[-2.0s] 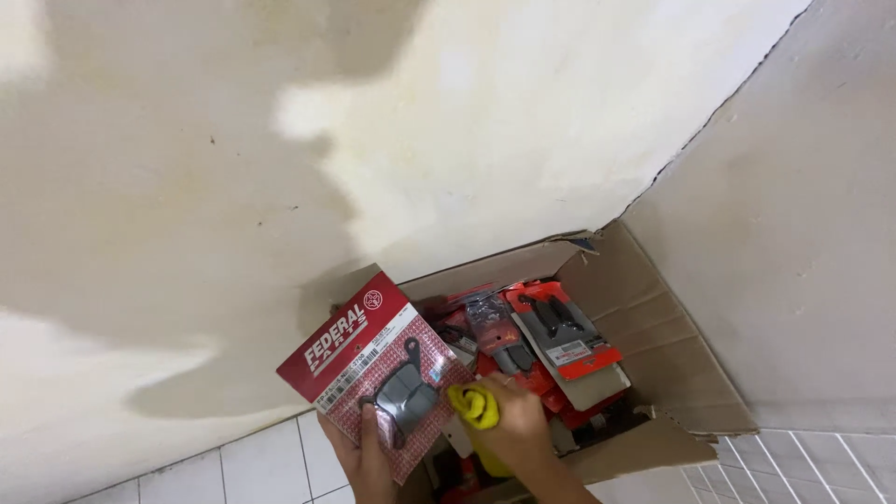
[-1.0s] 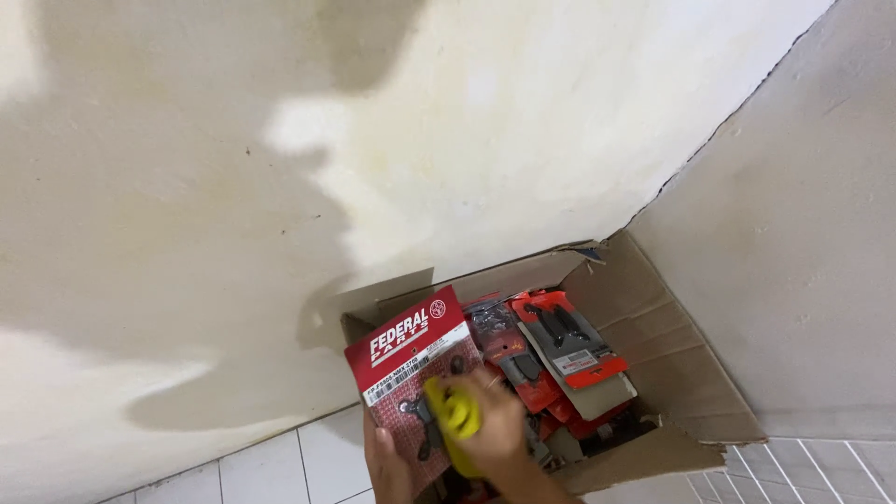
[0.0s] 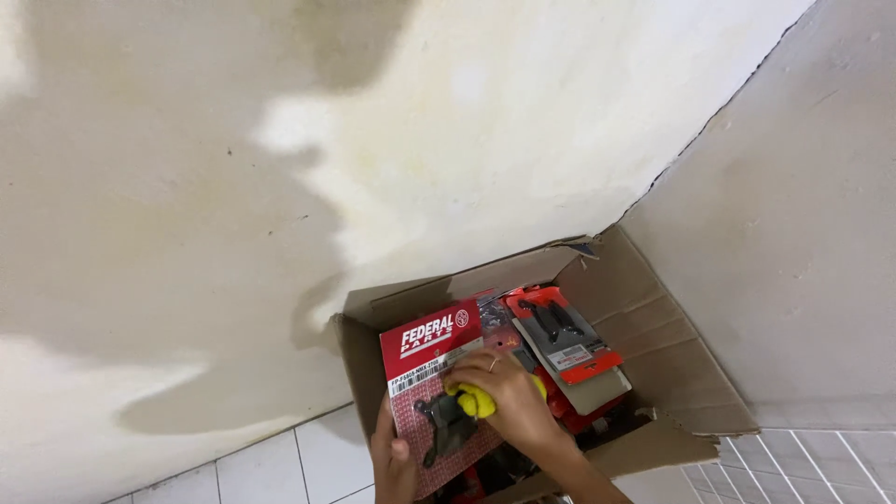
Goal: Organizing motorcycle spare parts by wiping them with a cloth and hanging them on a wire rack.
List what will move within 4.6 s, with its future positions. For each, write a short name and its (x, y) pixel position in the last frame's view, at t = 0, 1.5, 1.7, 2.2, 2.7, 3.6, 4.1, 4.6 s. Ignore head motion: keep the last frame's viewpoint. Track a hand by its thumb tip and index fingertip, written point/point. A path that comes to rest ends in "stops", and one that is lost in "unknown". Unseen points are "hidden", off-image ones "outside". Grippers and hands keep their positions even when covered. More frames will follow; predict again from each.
red Federal Parts brake pad package: (444, 395) (446, 406) (457, 396) (397, 398) (425, 396) (395, 384) (421, 384) (424, 388)
yellow cloth: (477, 400) (469, 362) (415, 397) (468, 410) (482, 410) (451, 457) (431, 464) (416, 449)
left hand: (400, 435)/(404, 381) (418, 433)/(399, 397) (423, 434)/(402, 393) (375, 420)/(343, 395) (394, 417)/(382, 389) (372, 408)/(346, 382) (390, 412)/(364, 385) (397, 424)/(391, 409)
right hand: (463, 408)/(446, 385) (451, 341)/(457, 324) (407, 386)/(412, 353) (460, 407)/(456, 372) (478, 414)/(477, 380) (445, 451)/(449, 431) (421, 462)/(424, 440) (415, 442)/(412, 409)

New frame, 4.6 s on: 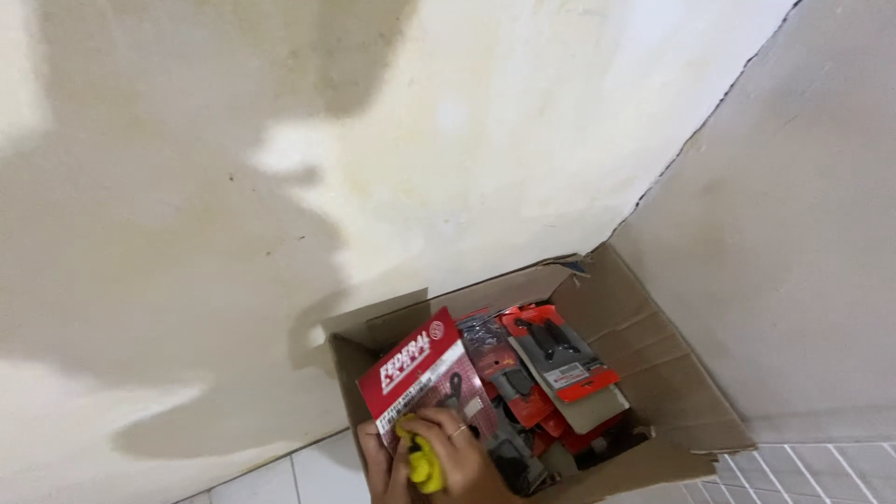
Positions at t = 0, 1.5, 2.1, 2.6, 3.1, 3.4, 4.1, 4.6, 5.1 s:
red Federal Parts brake pad package: (430, 399) (445, 432) (430, 428) (424, 441) (428, 443) (432, 452) (419, 415) (422, 401) (412, 394)
yellow cloth: (421, 461) (452, 379) (419, 414) (423, 391) (417, 372) (403, 388) (436, 397) (398, 447) (410, 464)
left hand: (403, 437)/(396, 422) (419, 453)/(397, 414) (391, 455)/(380, 422) (412, 460)/(390, 426) (421, 489)/(395, 443) (423, 456)/(399, 412) (384, 429)/(358, 390) (369, 431)/(360, 390) (373, 428)/(383, 408)
right hand: (421, 454)/(416, 420) (439, 387)/(432, 354) (416, 420)/(409, 364) (412, 388)/(421, 380) (405, 369)/(415, 354) (394, 379)/(400, 372) (433, 408)/(425, 393) (397, 464)/(395, 443) (411, 481)/(409, 467)

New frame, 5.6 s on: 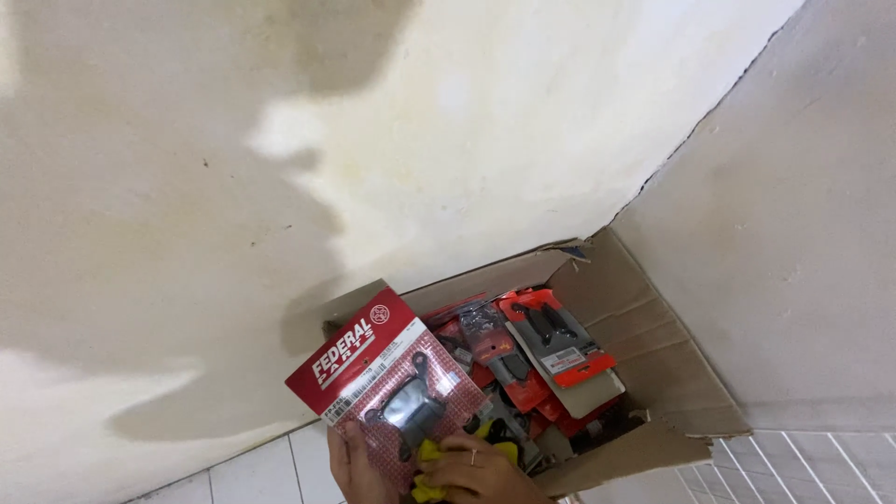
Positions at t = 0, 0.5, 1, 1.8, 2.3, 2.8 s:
red Federal Parts brake pad package: (391, 391) (411, 399) (407, 397) (388, 384) (388, 372) (420, 384)
yellow cloth: (431, 469) (471, 432) (476, 416) (449, 453) (416, 458) (421, 464)
left hand: (349, 420)/(346, 394) (369, 415)/(358, 387) (370, 409)/(358, 383) (350, 413)/(340, 386) (363, 416)/(354, 396) (388, 428)/(374, 404)
right hand: (447, 481)/(436, 468) (478, 441)/(465, 421) (482, 435)/(472, 396) (447, 470)/(447, 431) (413, 469)/(409, 438) (410, 455)/(413, 431)

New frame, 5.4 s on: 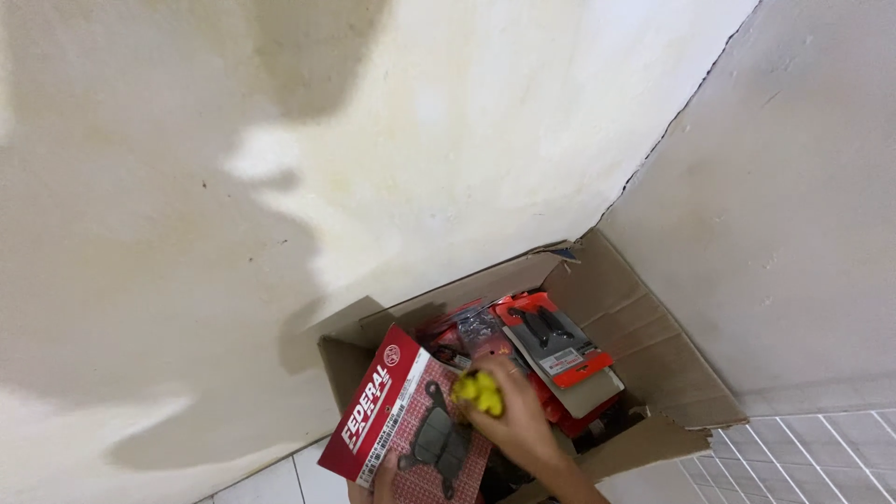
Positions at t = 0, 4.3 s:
yellow cloth: (477, 392) (404, 420)
right hand: (463, 408)/(467, 368) (382, 419)/(397, 398)

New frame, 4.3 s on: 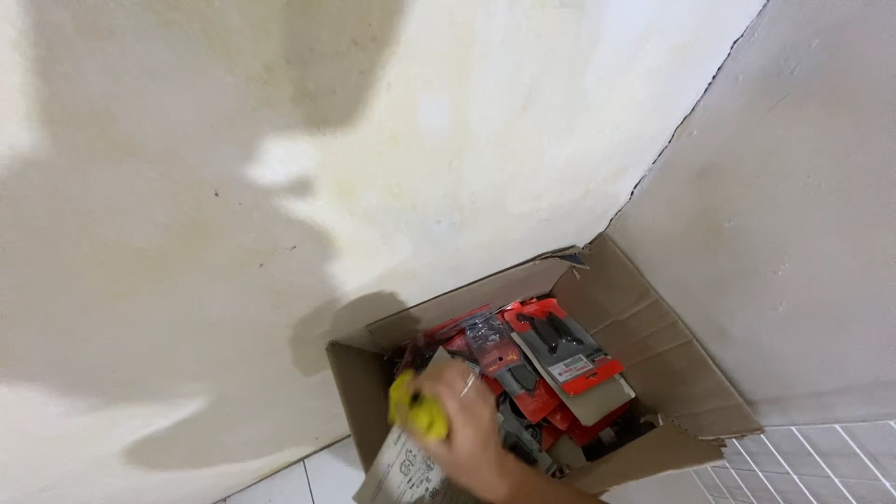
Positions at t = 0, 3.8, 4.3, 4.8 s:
yellow cloth: (419, 410) (441, 371) (432, 396) (390, 456)
right hand: (398, 408)/(413, 388) (420, 392)/(423, 377) (415, 397)/(422, 377) (377, 458)/(386, 434)

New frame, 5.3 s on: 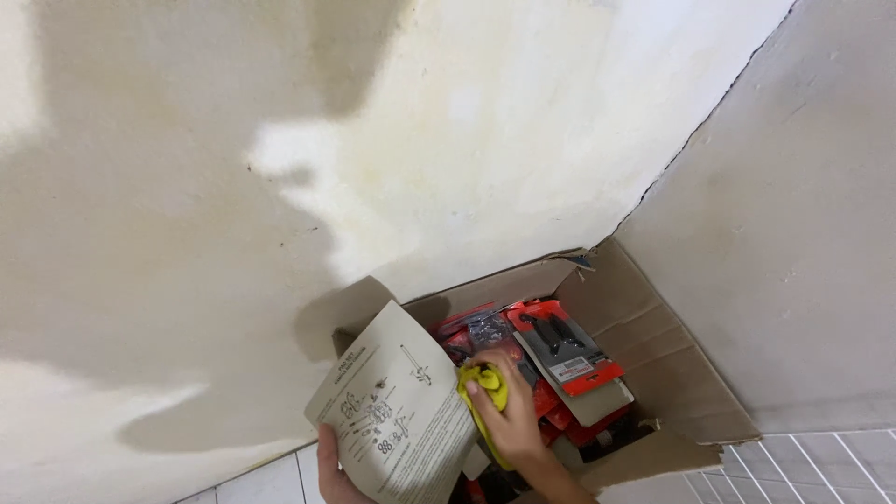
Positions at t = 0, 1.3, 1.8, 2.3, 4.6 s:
yellow cloth: (483, 393) (405, 453) (400, 477) (422, 477) (400, 451)
right hand: (464, 389)/(468, 368) (387, 438)/(392, 405) (383, 477)/(383, 467) (419, 463)/(423, 458) (390, 447)/(408, 419)

